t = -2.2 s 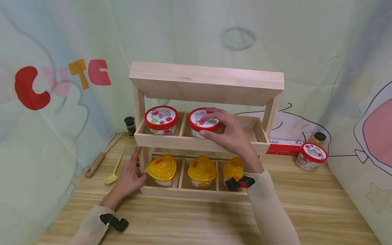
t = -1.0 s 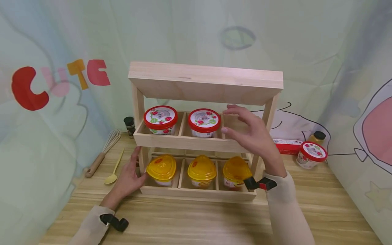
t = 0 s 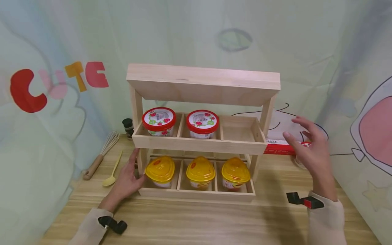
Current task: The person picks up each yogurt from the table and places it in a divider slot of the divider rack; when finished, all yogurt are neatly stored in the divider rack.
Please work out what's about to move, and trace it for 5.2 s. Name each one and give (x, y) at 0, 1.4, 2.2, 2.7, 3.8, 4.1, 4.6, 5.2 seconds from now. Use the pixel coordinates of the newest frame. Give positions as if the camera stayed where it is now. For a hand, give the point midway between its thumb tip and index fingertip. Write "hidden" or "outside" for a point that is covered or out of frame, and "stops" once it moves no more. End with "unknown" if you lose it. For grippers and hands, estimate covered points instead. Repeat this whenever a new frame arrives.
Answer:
right hand: (279, 126) (302, 144) (300, 146) (300, 152) (300, 151) (298, 150) (295, 148) (293, 145)

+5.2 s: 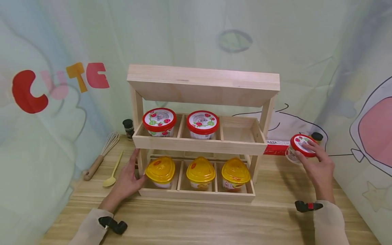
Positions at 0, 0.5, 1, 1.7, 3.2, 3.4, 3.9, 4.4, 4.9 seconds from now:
red-lidded strawberry yogurt cup: (301, 149) (300, 149) (299, 147) (297, 141) (297, 129) (297, 127) (293, 123) (290, 121) (283, 119)
right hand: (293, 146) (291, 147) (289, 145) (287, 141) (285, 135) (285, 134) (282, 132) (279, 131) (274, 129)

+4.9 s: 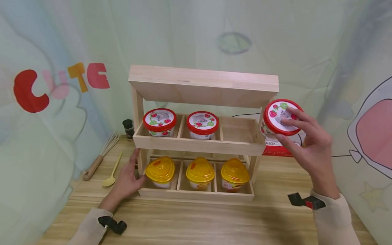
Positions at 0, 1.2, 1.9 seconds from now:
red-lidded strawberry yogurt cup: (282, 120) (250, 124) (241, 128)
right hand: (273, 130) (242, 130) (232, 134)

